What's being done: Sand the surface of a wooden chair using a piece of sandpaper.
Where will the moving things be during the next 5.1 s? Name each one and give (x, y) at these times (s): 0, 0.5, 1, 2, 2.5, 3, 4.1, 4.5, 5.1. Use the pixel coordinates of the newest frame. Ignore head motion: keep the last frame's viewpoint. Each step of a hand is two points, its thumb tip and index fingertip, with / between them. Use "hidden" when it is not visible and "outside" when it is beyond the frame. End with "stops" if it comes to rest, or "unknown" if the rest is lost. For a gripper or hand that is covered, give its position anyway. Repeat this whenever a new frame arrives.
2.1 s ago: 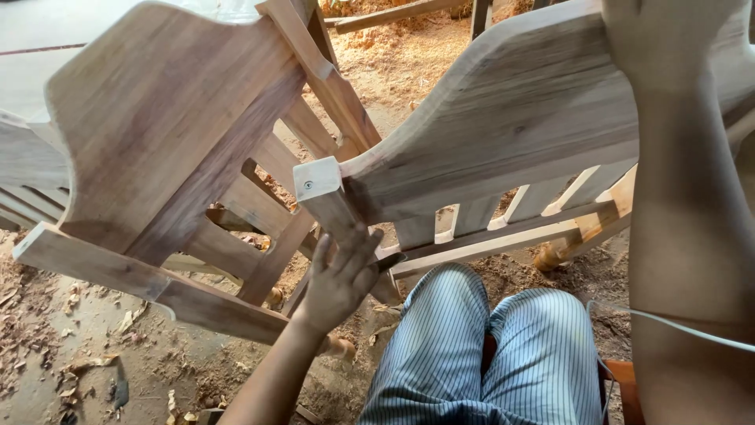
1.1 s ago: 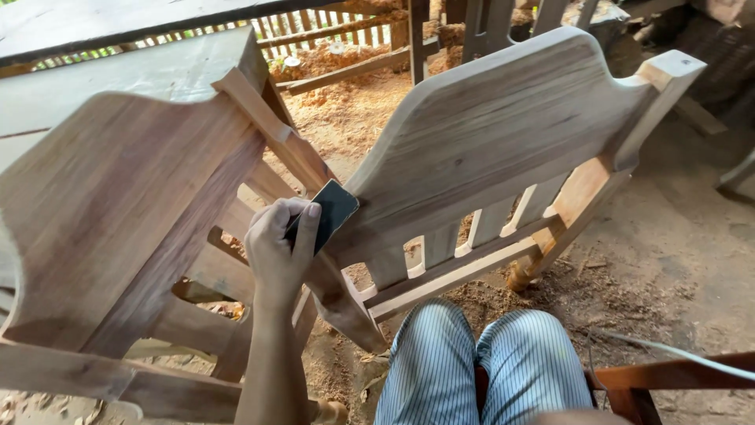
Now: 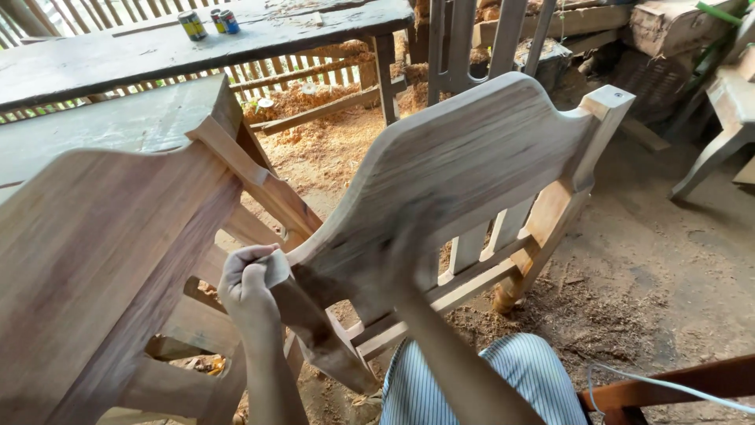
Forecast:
wooden chair back with slats: (446, 224) (434, 224) (438, 226) (437, 219) (436, 222) (436, 222) (436, 216) stops
dark piece of sandpaper: (415, 220) (513, 167) (438, 184) (522, 98) (440, 160) (404, 212) (487, 193) (537, 151) (526, 161)
right hand: (369, 238)/(409, 203) (463, 193)/(490, 164) (404, 226)/(416, 192) (458, 148)/(490, 101) (410, 214)/(415, 180) (368, 265)/(389, 211) (473, 191)/(505, 175) (528, 146)/(548, 141) (522, 149)/(540, 148)

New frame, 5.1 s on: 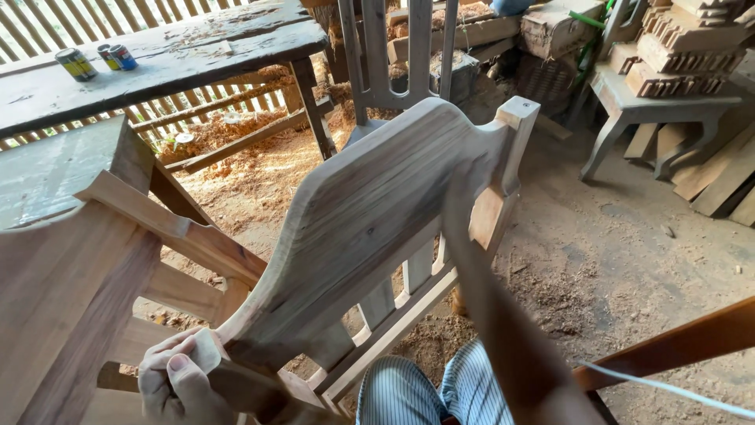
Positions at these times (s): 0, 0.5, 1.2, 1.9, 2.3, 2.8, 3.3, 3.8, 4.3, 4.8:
wooden chair back with slats: (383, 254) (383, 251) (388, 249) (387, 258) (382, 268) (383, 269) (387, 277) (385, 275) (391, 272) (390, 270)
dark piece of sandpaper: (466, 179) (483, 173) (414, 227) (295, 325) (414, 238) (418, 223) (336, 248) (298, 260) (289, 273) (260, 271)
left hand: (175, 358)/(192, 352) (179, 357)/(194, 352) (179, 353)/(194, 349) (178, 356)/(191, 347) (177, 356)/(193, 346) (176, 359)/(192, 350) (186, 356)/(198, 348) stops
right hand: (461, 170)/(477, 165) (485, 169)/(484, 168) (378, 250)/(404, 225) (272, 396)/(278, 339) (375, 275)/(400, 239) (377, 255)/(399, 225) (292, 334)/(291, 279) (289, 310)/(272, 274) (282, 319)/(265, 298) (240, 264)/(237, 230)

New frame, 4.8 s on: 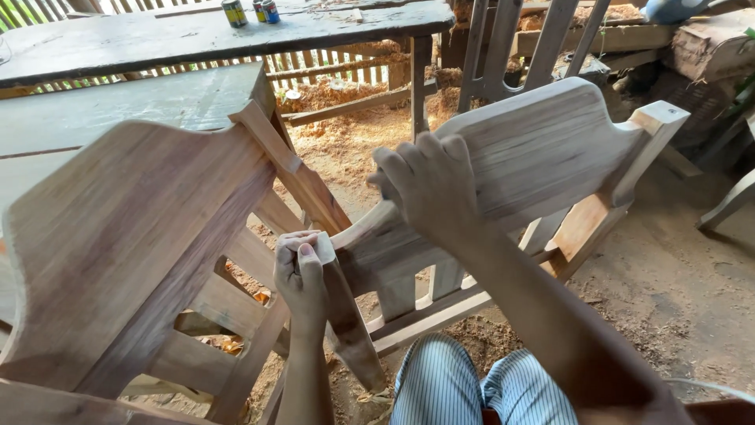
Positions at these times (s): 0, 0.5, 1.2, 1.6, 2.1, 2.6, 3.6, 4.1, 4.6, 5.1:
dark piece of sandpaper: (387, 187) (414, 183) (446, 178) (448, 171) (449, 163) (443, 171) (422, 187) hidden hidden hidden
left hand: (306, 247)/(314, 245) (306, 246)/(315, 243) (305, 253)/(315, 249) (305, 258)/(314, 253) (305, 260)/(315, 254) (305, 262)/(315, 255) (307, 266)/(318, 257) stops
right hand: (374, 176)/(378, 148) (358, 204)/(368, 203) (374, 183)/(386, 188) (387, 192)/(403, 199) (385, 192)/(403, 205) (381, 199)/(395, 211) (372, 220)/(388, 225) (394, 197)/(408, 208) (397, 196)/(413, 208) (406, 180)/(418, 194)

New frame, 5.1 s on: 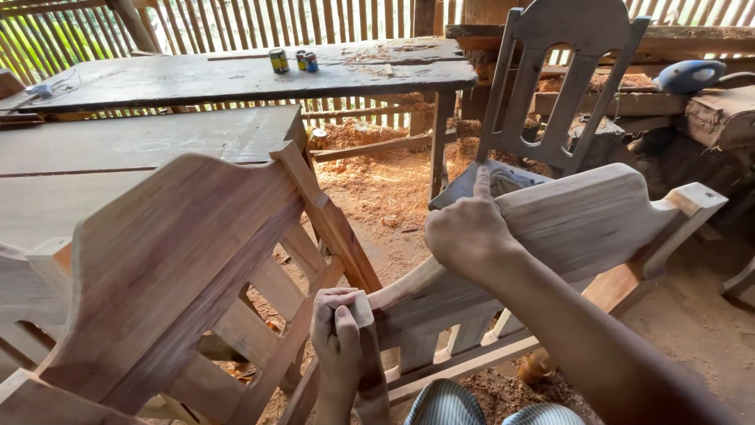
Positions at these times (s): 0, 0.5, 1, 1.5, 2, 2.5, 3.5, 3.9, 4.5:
wooden chair back with slats: (510, 290) (504, 278) (499, 276) (502, 270) (506, 271) (507, 271) (527, 268) (529, 269) (537, 266)
dark piece of sandpaper: hidden hidden (520, 186) (470, 210) (517, 199) (560, 190) hidden hidden hidden
left hand: (343, 308)/(353, 299) (344, 306)/(352, 295) (340, 301)/(350, 293) (348, 296)/(353, 289) (459, 280)/(423, 270) (461, 282)/(422, 271) (459, 281)/(418, 270) (456, 287)/(417, 273) (459, 281)/(420, 271)
right hand: (441, 230)/(452, 245) (451, 213)/(466, 233) (450, 215)/(465, 229) (461, 209)/(479, 221) (466, 202)/(485, 214) (530, 160)/(537, 182) (554, 161)/(561, 181) (481, 187)/(517, 213) (596, 166)/(577, 191)

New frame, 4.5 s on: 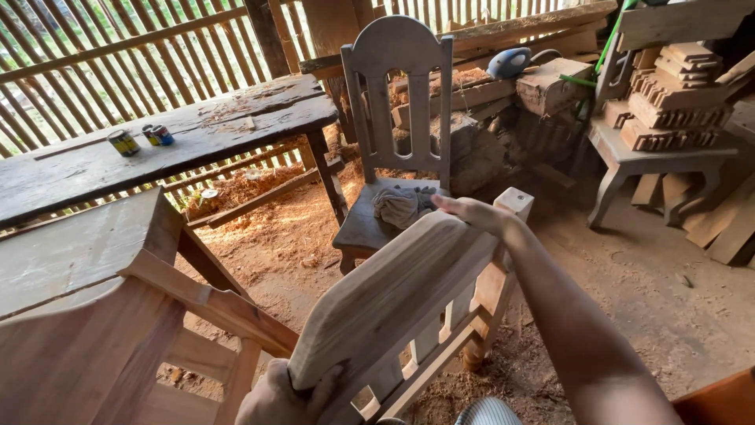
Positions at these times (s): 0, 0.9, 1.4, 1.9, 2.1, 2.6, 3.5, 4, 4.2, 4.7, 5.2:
dark piece of sandpaper: hidden hidden (455, 221) (457, 222) (452, 215) (467, 224) (483, 225) (473, 225) (467, 222) (459, 218) (466, 219)
right hand: (436, 202)/(434, 222) (451, 207)/(437, 229) (440, 200)/(437, 234) (440, 208)/(442, 240) (430, 185)/(436, 215) (470, 230)/(455, 210) (484, 217)/(478, 210) (481, 221)/(477, 220) (473, 221)/(459, 215) (466, 219)/(456, 210) (475, 221)/(472, 226)

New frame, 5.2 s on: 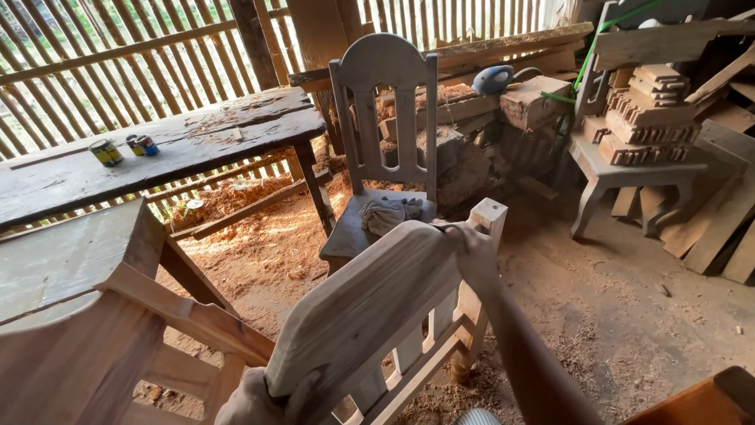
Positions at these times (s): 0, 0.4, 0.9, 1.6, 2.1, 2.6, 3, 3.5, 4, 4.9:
wooden chair back with slats: (387, 328) (390, 327) (391, 327) (391, 326) (389, 329) (386, 329) (384, 332) (378, 345) (385, 332) (389, 329)
dark piece of sandpaper: (444, 229) (437, 226) (436, 225) (410, 227) (422, 227) (425, 228) (372, 281) (280, 372) (269, 355) (386, 264)
left hand: (314, 373)/(273, 376) (314, 372)/(275, 373) (318, 375)/(279, 379) (317, 381)/(279, 380) (318, 380)/(276, 384) (318, 378)/(271, 386) (321, 382)/(275, 387) (309, 372)/(261, 321) (274, 360)/(269, 346) (390, 274)/(404, 233)
right hand: (451, 231)/(449, 236) (445, 226)/(440, 223) (445, 220)/(437, 223) (419, 219)/(403, 223) (430, 221)/(422, 224) (432, 218)/(424, 222) (338, 280)/(346, 279) (261, 358)/(284, 325) (405, 218)/(404, 230) (437, 229)/(427, 213)

